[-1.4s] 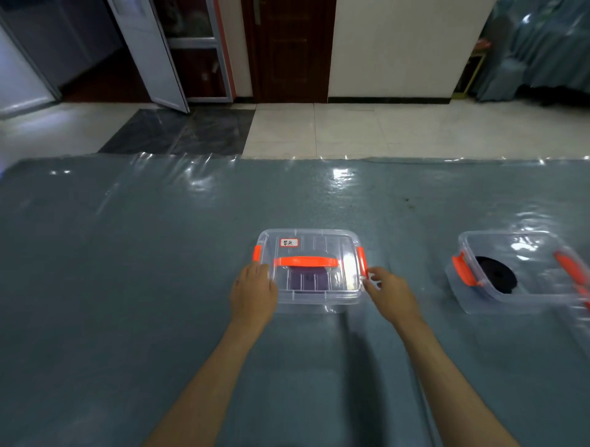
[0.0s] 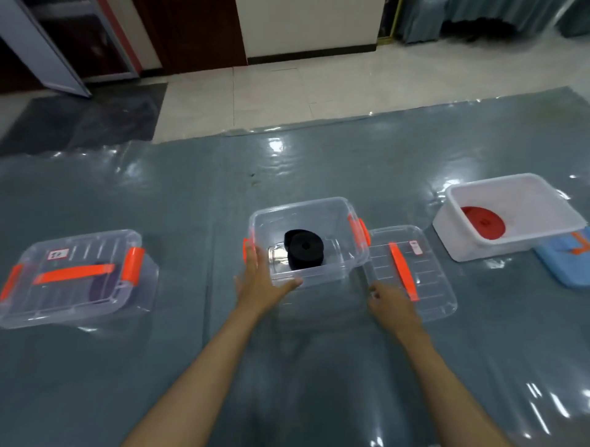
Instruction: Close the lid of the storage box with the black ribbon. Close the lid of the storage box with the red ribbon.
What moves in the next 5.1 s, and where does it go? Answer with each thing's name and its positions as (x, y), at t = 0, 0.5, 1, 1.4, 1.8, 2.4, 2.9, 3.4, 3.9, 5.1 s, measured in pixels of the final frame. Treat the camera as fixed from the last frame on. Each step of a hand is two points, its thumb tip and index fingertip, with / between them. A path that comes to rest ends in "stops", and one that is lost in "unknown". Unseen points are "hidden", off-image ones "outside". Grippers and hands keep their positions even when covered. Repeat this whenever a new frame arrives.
clear lid with orange handle: (408, 272) (404, 276) (410, 248) (328, 237) (305, 241) stops
blue lid with orange handle: (570, 255) (570, 255) (570, 255) (570, 255) (570, 255) (570, 255) (570, 255) (570, 255) (570, 255) (577, 183)
left hand: (302, 278)/(255, 239) (303, 270)/(257, 234) (304, 269)/(256, 233) (272, 246)/(254, 234) (260, 246)/(251, 243) (258, 250)/(253, 238) (282, 303)/(278, 283) (353, 301)/(351, 287) (476, 248)/(456, 229) (488, 236)/(458, 220)
right hand: (372, 300)/(371, 292) (407, 277)/(409, 268) (412, 255)/(419, 238) (332, 241)/(325, 224) (331, 237)/(321, 227) (355, 225)/(353, 218) (373, 281)/(376, 274) (441, 306)/(441, 299) (550, 281)/(548, 282) outside

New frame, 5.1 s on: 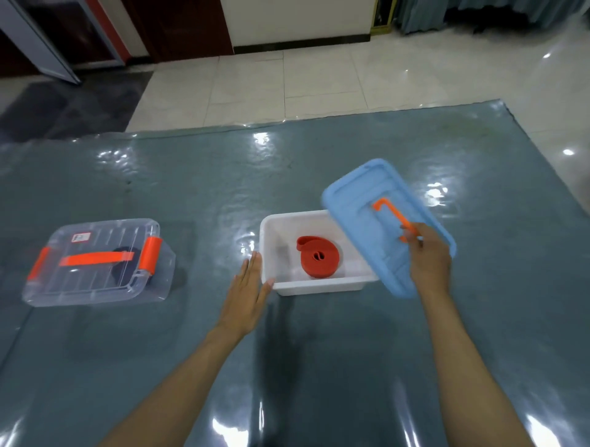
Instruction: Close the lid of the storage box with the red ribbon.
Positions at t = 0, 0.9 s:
blue lid with orange handle: (387, 226) (319, 245)
left hand: (270, 278)/(255, 255) (266, 261)/(264, 247)
right hand: (409, 237)/(404, 232) (342, 244)/(343, 225)

